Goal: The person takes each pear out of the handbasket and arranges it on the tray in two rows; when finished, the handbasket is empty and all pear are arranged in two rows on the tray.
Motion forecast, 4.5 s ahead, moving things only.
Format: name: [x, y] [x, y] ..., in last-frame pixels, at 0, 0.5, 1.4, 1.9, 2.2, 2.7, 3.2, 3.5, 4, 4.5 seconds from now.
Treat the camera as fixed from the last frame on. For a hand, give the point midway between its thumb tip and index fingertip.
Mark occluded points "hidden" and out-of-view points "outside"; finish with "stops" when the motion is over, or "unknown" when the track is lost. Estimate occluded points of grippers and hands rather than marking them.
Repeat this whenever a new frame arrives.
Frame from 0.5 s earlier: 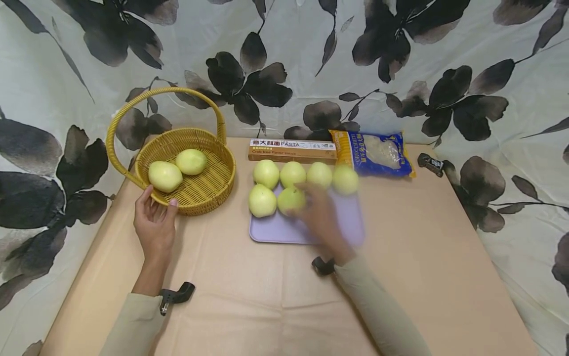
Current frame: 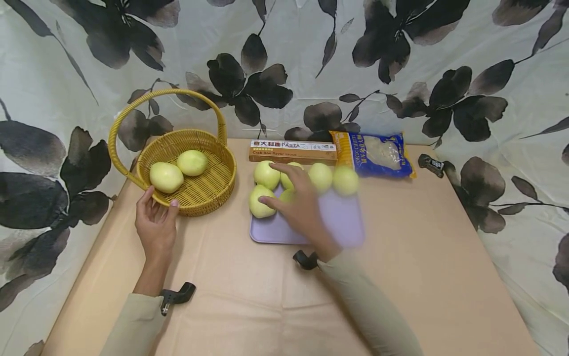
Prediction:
pale green pear: [192, 163] [192, 163] [190, 162] [188, 165] [190, 169] [196, 176] [194, 168] [214, 166] [279, 168] [325, 182]
right hand: [263, 182] [203, 172] [179, 159] [181, 164] [183, 167] [189, 174] [189, 166] [210, 166] [278, 168] [328, 184]

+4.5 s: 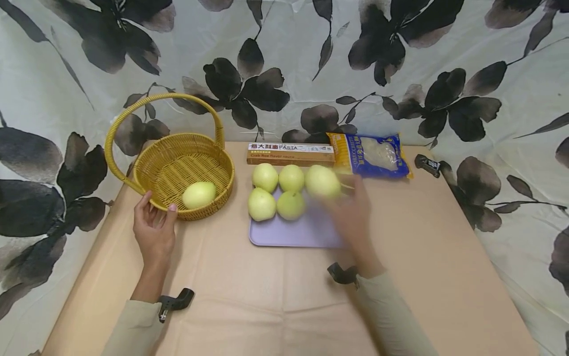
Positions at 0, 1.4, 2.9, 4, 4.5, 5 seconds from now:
pale green pear: [323, 184] [318, 204] stops
pale green pear: [199, 195] [199, 195] [190, 187] [188, 177] [234, 172] [304, 171]
right hand: [326, 186] [313, 191] [178, 188] [182, 176] [232, 172] [305, 170]

